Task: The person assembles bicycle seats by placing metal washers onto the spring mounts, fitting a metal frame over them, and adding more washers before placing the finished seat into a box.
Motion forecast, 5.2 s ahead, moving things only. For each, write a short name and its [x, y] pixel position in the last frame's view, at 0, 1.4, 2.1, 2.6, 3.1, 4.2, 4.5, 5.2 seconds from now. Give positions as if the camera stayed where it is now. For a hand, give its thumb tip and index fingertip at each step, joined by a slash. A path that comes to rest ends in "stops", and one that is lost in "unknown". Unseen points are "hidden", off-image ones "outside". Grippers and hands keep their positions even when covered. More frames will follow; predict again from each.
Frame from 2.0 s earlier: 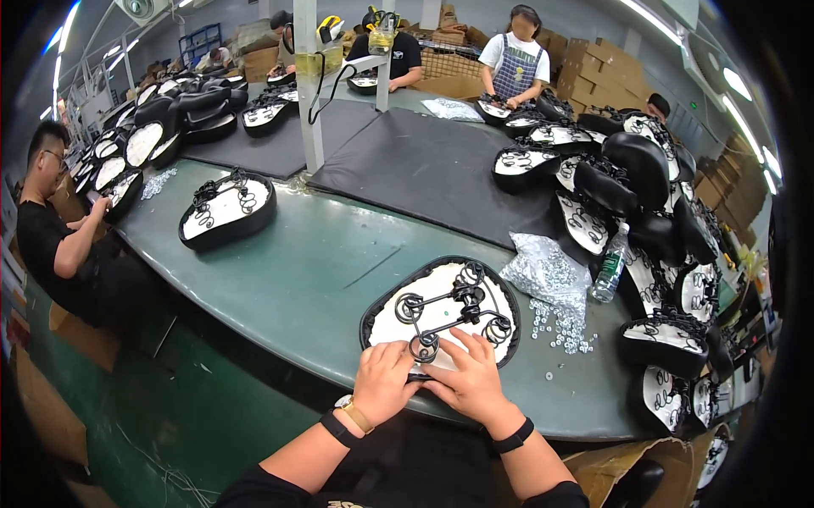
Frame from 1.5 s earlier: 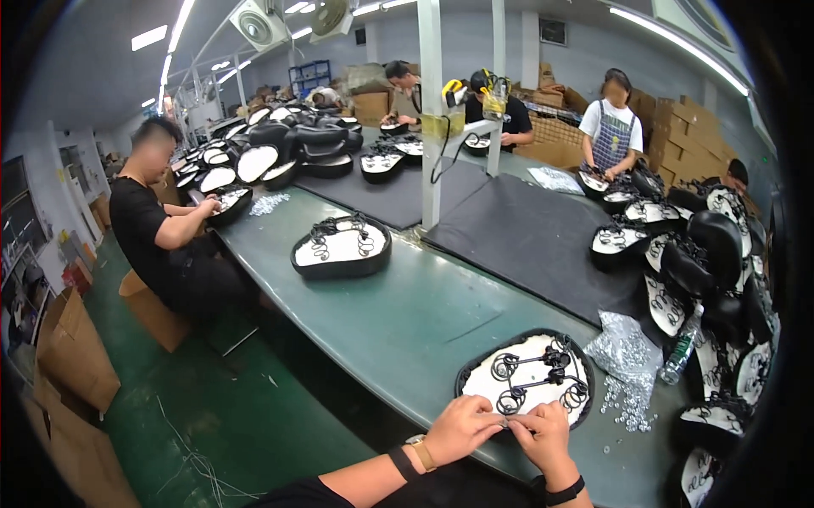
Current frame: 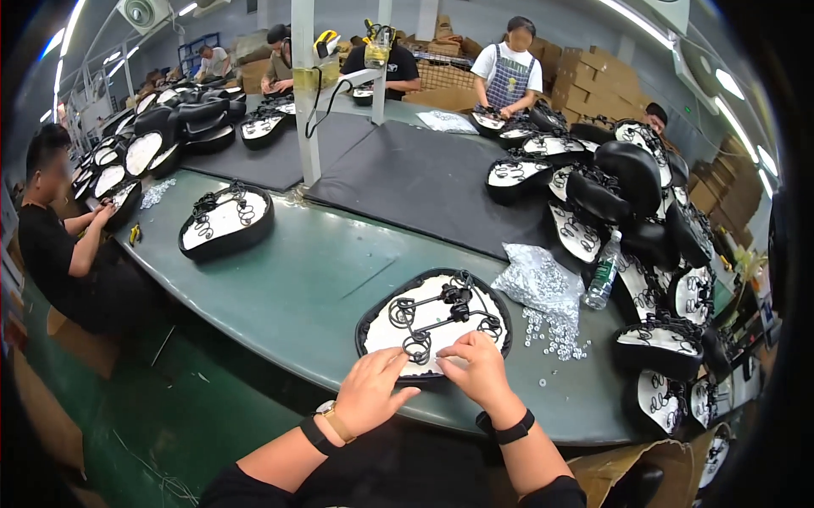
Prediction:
black bicycle seat with white base and springs: [434, 325] [434, 330] [435, 331] [436, 328] [434, 332] [686, 437] outside hidden
black bicycle seat with white base and springs: [226, 221] [226, 221] [226, 221] [226, 221] [222, 224] [423, 331] [439, 336] [434, 334]
left hand: [414, 393]/[407, 355] [420, 390]/[425, 363] [416, 393]/[419, 357] [419, 390]/[418, 353] [251, 264]/[233, 236] [351, 341]/[358, 334] [364, 342]/[377, 330] [404, 399]/[412, 395]
right hand: [441, 360]/[443, 354] [432, 390]/[437, 365] [426, 393]/[433, 370] [437, 390]/[442, 369] [458, 392]/[451, 378] [661, 466]/[681, 461] outside [537, 359]/[538, 358]

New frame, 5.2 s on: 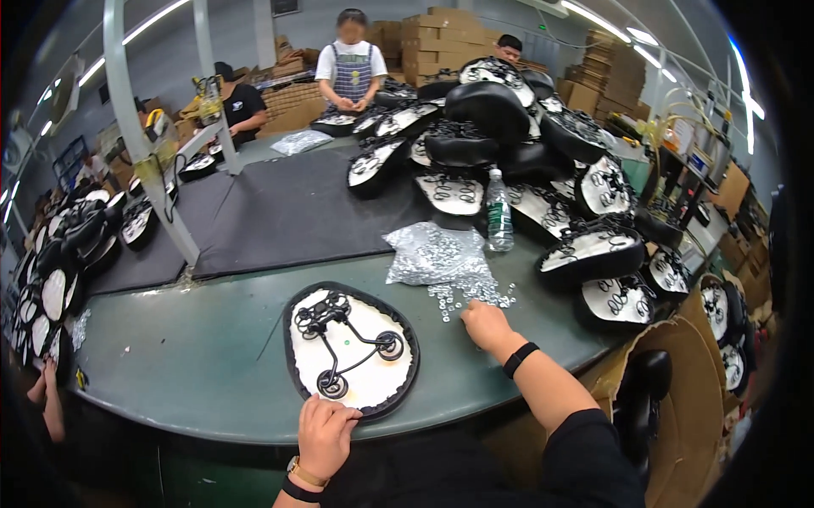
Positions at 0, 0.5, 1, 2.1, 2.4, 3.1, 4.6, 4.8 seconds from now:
small metal washer: hidden hidden [440, 382] [356, 383] hidden hidden hidden hidden
left hand: [352, 421]/[354, 415] [381, 415]/[385, 394] [398, 412]/[402, 391] [351, 417]/[325, 391] [353, 418]/[331, 394] [354, 421]/[332, 390] stops
right hand: [466, 321]/[468, 320] [432, 374]/[430, 368] [444, 386]/[442, 379] [358, 386]/[357, 378] [339, 382]/[347, 360] [339, 382]/[338, 370] [341, 408]/[337, 386] [343, 408]/[338, 384]

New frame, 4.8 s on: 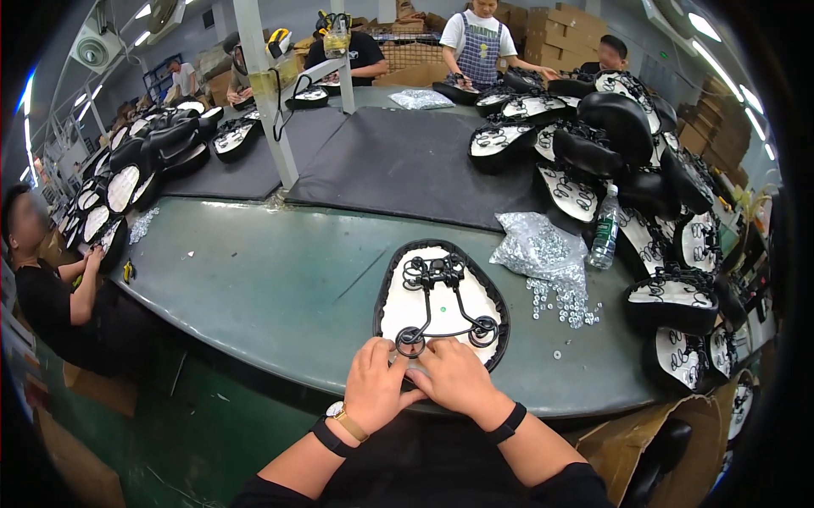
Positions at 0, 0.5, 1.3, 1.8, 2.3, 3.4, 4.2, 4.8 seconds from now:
left hand: [421, 388]/[409, 347] [424, 391]/[403, 347] [422, 388]/[402, 345] [427, 393]/[411, 345] [353, 363]/[347, 334] [429, 403]/[436, 375] [401, 390]/[405, 359] [418, 387]/[413, 352]
right hand: [411, 373]/[415, 348] [412, 373]/[420, 355] [414, 376]/[418, 364] [501, 296]/[495, 290] [466, 388]/[472, 369] [524, 383]/[526, 378] [432, 357]/[429, 347] [429, 352]/[428, 344]

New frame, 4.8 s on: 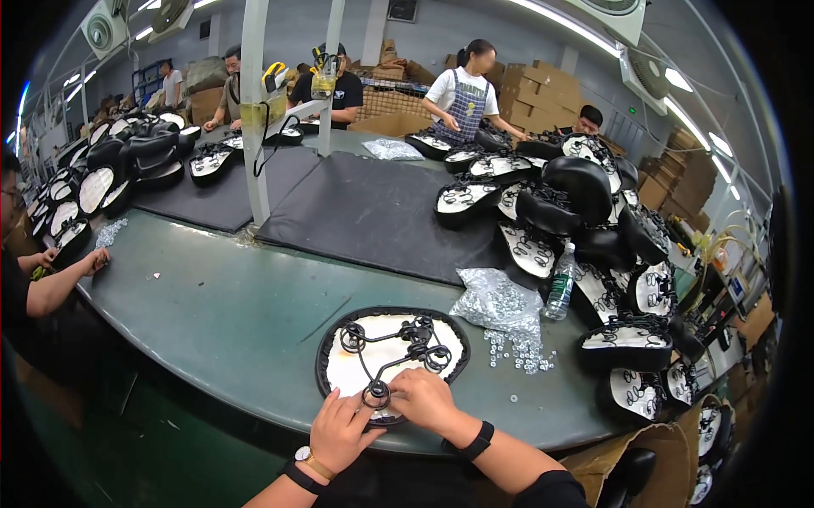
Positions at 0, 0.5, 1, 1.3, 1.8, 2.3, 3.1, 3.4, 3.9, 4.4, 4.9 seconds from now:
black bicycle seat with white base and springs: [392, 361] [389, 344] [389, 342] [390, 343] [389, 343] [386, 344] [392, 372] stops
small metal washer: hidden hidden hidden hidden hidden hidden hidden hidden [472, 398] [414, 411] hidden
left hand: [380, 429]/[376, 397] [346, 401]/[355, 370] [354, 408]/[353, 375] [363, 415]/[355, 371] [358, 409]/[355, 369] [366, 409]/[350, 365] [373, 442]/[379, 412] [376, 445]/[383, 415] [390, 446]/[388, 407] [386, 440]/[388, 402] [385, 440]/[389, 411]
right hand: [390, 397]/[389, 389] [365, 410]/[370, 376] [365, 412]/[369, 382] [365, 412]/[370, 382] [369, 412]/[369, 390] [447, 328]/[451, 313] [484, 377]/[486, 363] [475, 387]/[479, 385] [475, 399]/[475, 397] [413, 417]/[417, 408] [398, 408]/[399, 404]

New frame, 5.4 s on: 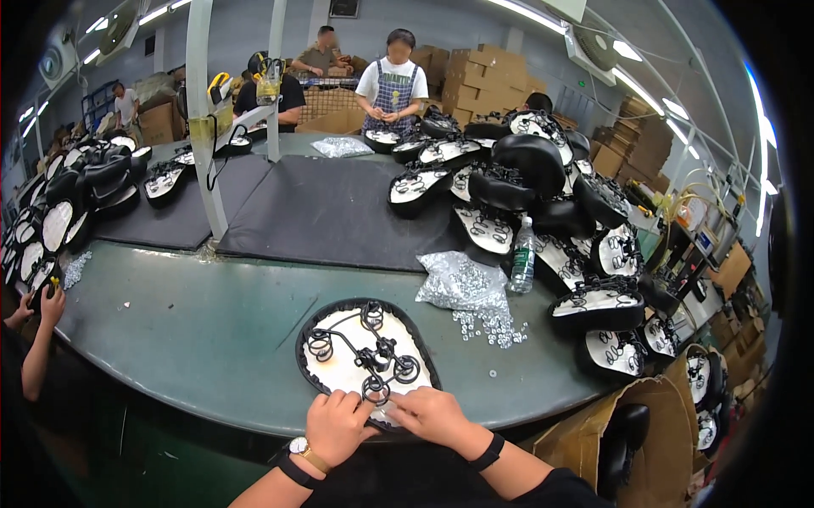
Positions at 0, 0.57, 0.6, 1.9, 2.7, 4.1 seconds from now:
black bicycle seat with white base and springs: [368, 362] [368, 360] [368, 359] [366, 364] [376, 350] [351, 361]
left hand: [373, 431]/[375, 402] [396, 438]/[373, 403] [399, 439]/[374, 400] [402, 438]/[366, 390] [408, 429]/[407, 406] [346, 431]/[340, 399]
right hand: [389, 412]/[390, 397] [379, 419]/[384, 405] [380, 420]/[385, 406] [410, 357]/[414, 335] [472, 336]/[471, 337] [396, 403]/[394, 398]

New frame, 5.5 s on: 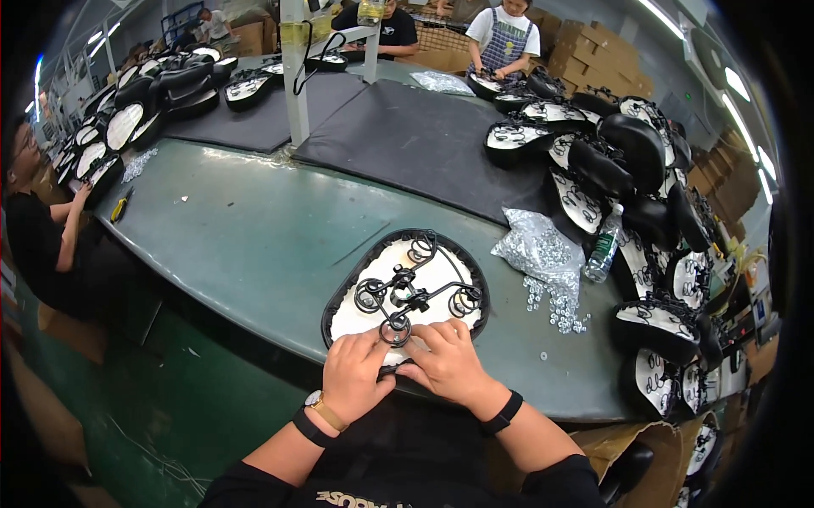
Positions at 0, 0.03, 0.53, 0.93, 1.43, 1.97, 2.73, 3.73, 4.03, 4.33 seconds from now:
right hand: [401, 371]/[407, 346] [401, 371]/[406, 347] [404, 369]/[409, 345] [405, 343]/[409, 334] [400, 340]/[415, 335] [409, 335]/[409, 324] [399, 335]/[393, 321] [399, 330]/[400, 320] stops

